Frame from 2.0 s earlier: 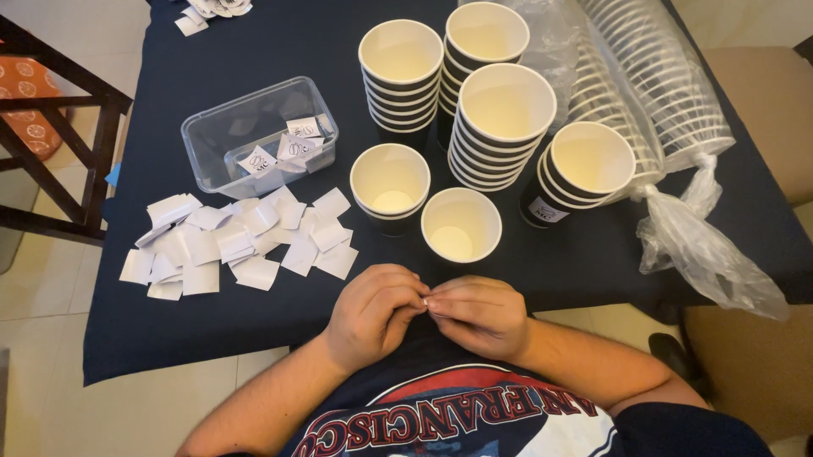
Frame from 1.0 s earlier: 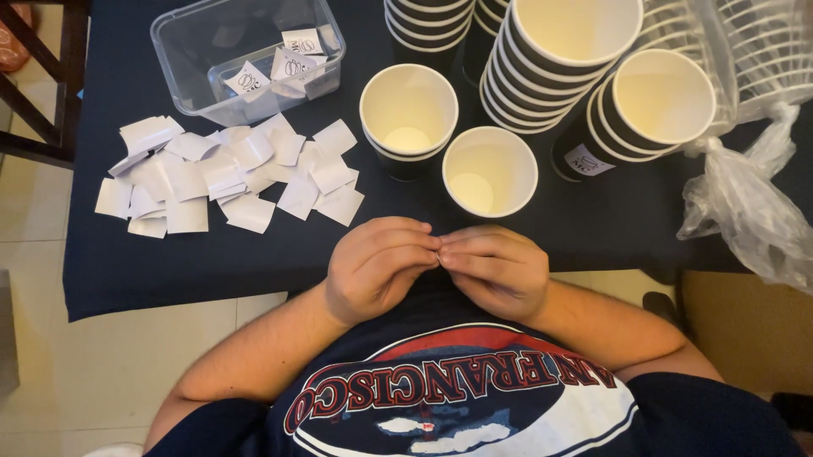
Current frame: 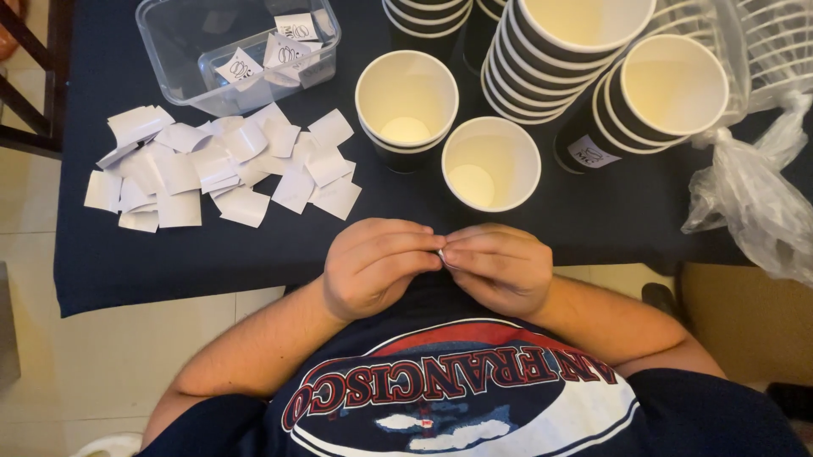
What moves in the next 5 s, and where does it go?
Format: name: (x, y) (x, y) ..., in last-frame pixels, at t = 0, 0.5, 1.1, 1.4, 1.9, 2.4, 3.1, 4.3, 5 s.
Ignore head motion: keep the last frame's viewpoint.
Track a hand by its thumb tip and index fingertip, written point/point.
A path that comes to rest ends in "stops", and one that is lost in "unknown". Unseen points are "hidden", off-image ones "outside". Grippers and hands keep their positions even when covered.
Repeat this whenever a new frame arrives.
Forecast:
white logo sticker: (441, 254) (439, 255) (436, 257) (436, 256) (437, 255) (437, 254) (437, 254) (447, 301) (450, 283)
left hand: (436, 250)/(440, 256) (435, 245)/(436, 248) (435, 245)/(436, 253) (435, 247)/(434, 250) (440, 248)/(436, 248) (438, 239)/(436, 242) (451, 254)/(442, 245) (443, 283)/(436, 275) (423, 287)/(419, 277)
right hand: (448, 265)/(442, 259) (446, 267)/(439, 264) (443, 267)/(436, 264) (446, 268)/(439, 263) (447, 264)/(439, 263) (448, 260)/(441, 261) (447, 260)/(439, 259) (446, 282)/(443, 282) (459, 272)/(461, 275)

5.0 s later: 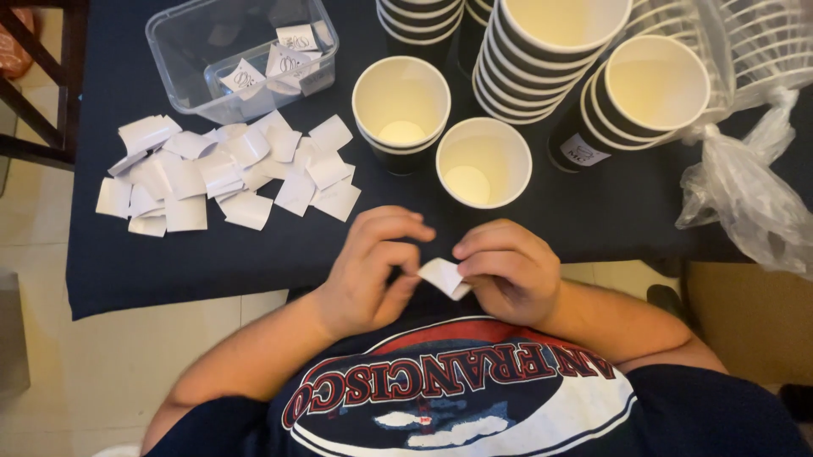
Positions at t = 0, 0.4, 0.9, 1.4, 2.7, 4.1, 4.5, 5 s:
black paper cup: (483, 168) (483, 168) (464, 190) (446, 227) (447, 224) (430, 216) stops
white logo sticker: (445, 277) (552, 241) (548, 239) (539, 242) (541, 257) (450, 264) (450, 261) (452, 252)
white sticker backing paper: (432, 270) (369, 241) (288, 203) stops
left hand: (418, 281)/(415, 272) (268, 182)/(270, 187) (455, 253)/(419, 171) (448, 266)/(444, 193) (440, 261)/(441, 178) (408, 234)/(412, 170) (425, 247)/(399, 165) (439, 264)/(398, 170)
right hand: (454, 266)/(456, 269) (548, 262)/(579, 231) (537, 244)/(570, 221) (528, 248)/(541, 237) (546, 259)/(555, 241) (458, 255)/(467, 235) stops

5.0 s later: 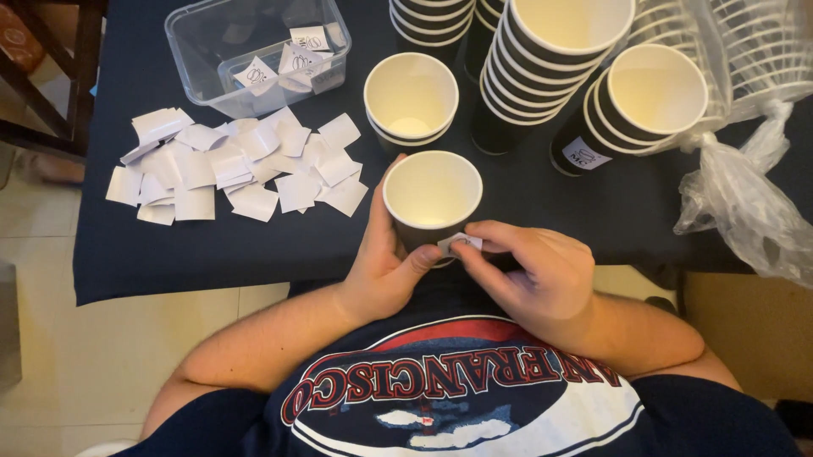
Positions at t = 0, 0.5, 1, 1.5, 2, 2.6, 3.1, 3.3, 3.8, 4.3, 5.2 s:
black paper cup: (433, 206) (435, 213) (438, 226) (453, 231) (809, 94) (676, 85) stops
black paper cup: (410, 138) (410, 138) (410, 138) (410, 138) (410, 138) (462, 175) (482, 240) (485, 243) (495, 292) (531, 224) (469, 169)
black paper cup: (410, 99) (410, 99) (410, 99) (410, 99) (410, 99) (410, 165) (422, 233) (424, 237) (434, 300) (370, 173) (425, 99)
white logo sticker: (457, 244) (461, 256) (446, 256) (457, 269) (718, 116) hidden hidden hidden hidden hidden hidden
left hand: (444, 254)/(407, 163) (438, 264)/(407, 167) (416, 248)/(422, 174) (415, 257)/(429, 166) (435, 202)/(414, 145) (433, 218)/(406, 106) (443, 275)/(420, 187) (446, 276)/(423, 194) (430, 315)/(444, 265) (376, 214)/(351, 112) (252, 83)/(255, 52)
right hand: (461, 247)/(469, 228) (443, 253)/(480, 229) (495, 218)/(487, 251) (501, 289)/(496, 165) (731, 142)/outside (576, 237)/(632, 179) (453, 286)/(472, 191) (461, 290)/(480, 196) (495, 339)/(457, 240) (522, 282)/(535, 174) (453, 214)/(494, 142)

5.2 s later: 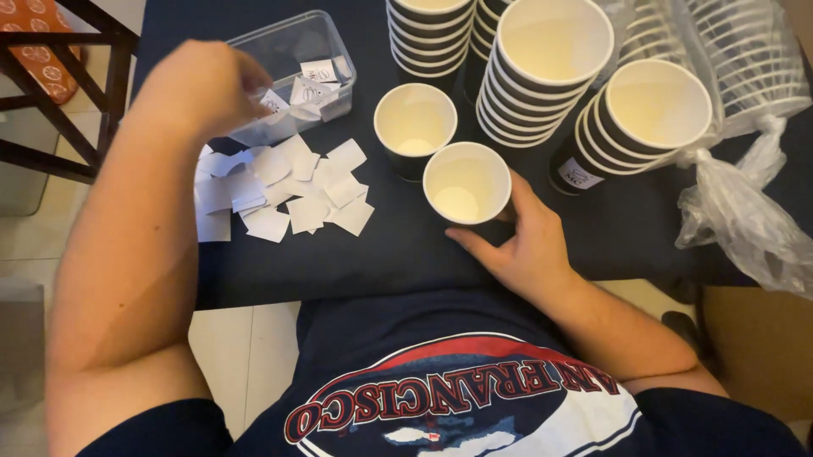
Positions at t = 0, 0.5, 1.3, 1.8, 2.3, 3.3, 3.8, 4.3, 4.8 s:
white logo sticker: (271, 104) (327, 157) (470, 293) (475, 290) (474, 297) (475, 298) (474, 301) (470, 312) (469, 307)
left hand: (264, 115)/(267, 87) (241, 86)/(247, 105) (457, 292)/(449, 297) (464, 289)/(459, 285) (448, 301)/(467, 303) (431, 313)/(459, 312) (447, 308)/(459, 309) (455, 319)/(455, 307) (462, 316)/(451, 304)
right hand: (452, 233)/(490, 164) (453, 232)/(489, 164) (464, 299)/(464, 287) (472, 297)/(465, 291) (469, 314)/(467, 307) (472, 316)/(468, 311) (470, 319)/(466, 314) (470, 328)/(469, 315) (471, 319)/(471, 307)

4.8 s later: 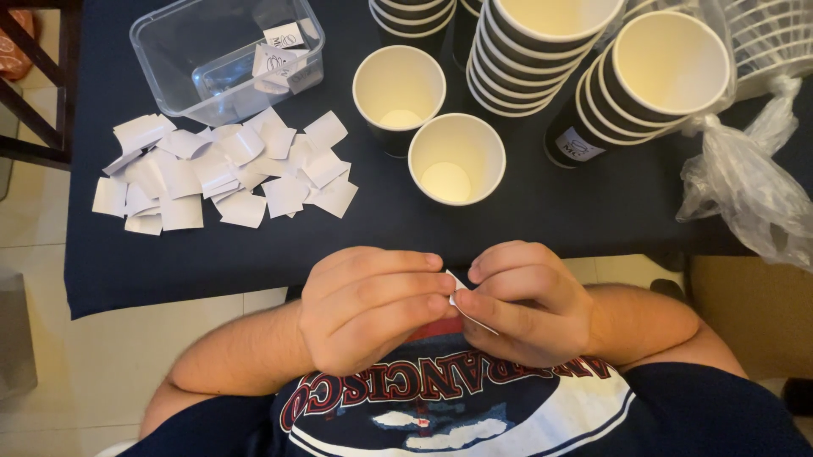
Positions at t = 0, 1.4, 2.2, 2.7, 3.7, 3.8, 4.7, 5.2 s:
black paper cup: (456, 164) (456, 164) (443, 237) (422, 242) (416, 217) (415, 218) (421, 217) (453, 242)
white logo sticker: (464, 297) (549, 253) (532, 292) (512, 323) (454, 252) (452, 255) (450, 246) (568, 174)
white sticker backing paper: hidden (348, 211) (278, 186) stops
left hand: (456, 308)/(444, 296) (309, 208)/(312, 214) (461, 293)/(425, 184) (411, 271)/(430, 204) (431, 275)/(410, 172) (430, 277)/(409, 174) (434, 262)/(419, 175) (451, 314)/(440, 184)
right hand: (466, 307)/(465, 296) (552, 241)/(565, 231) (541, 291)/(544, 271) (515, 329)/(519, 299) (468, 249)/(483, 255) (461, 250)/(479, 248) (476, 208)/(477, 214) (458, 297)/(479, 182)

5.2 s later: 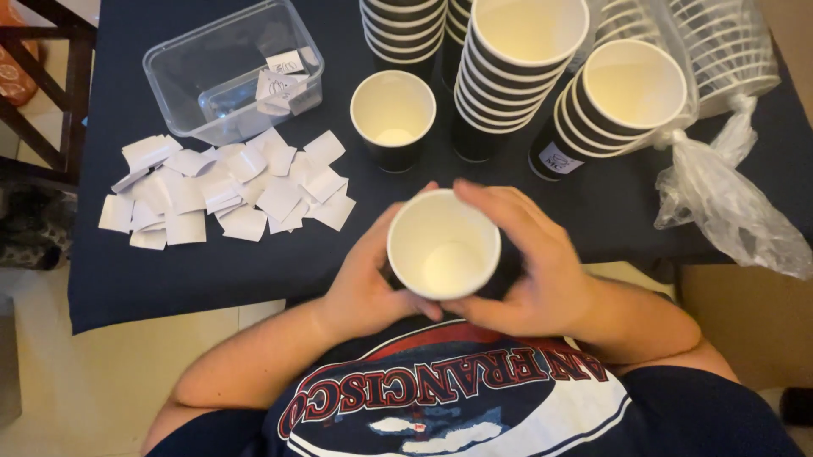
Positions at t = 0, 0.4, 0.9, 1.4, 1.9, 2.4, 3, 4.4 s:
black paper cup: (443, 246) (740, 67) (648, 72) stops
white logo sticker: (547, 182) (664, 105) hidden hidden hidden hidden hidden hidden
white logo sticker: (277, 88) (277, 88) (277, 88) (263, 80) (255, 34) (430, 234) hidden (416, 240)
left hand: (443, 315)/(431, 194) (402, 235)/(388, 186) (257, 69)/(275, 63) (244, 67)/(260, 79) (222, 43)/(253, 32) (424, 242)/(415, 233) (408, 222)/(410, 224) (407, 231)/(414, 236)
right hand: (449, 297)/(465, 189) (686, 110)/(812, 83) (630, 163)/(729, 95) (605, 200)/(656, 156) (564, 213)/(591, 180) (434, 238)/(423, 228) (422, 230)/(417, 218) (419, 244)/(414, 233)

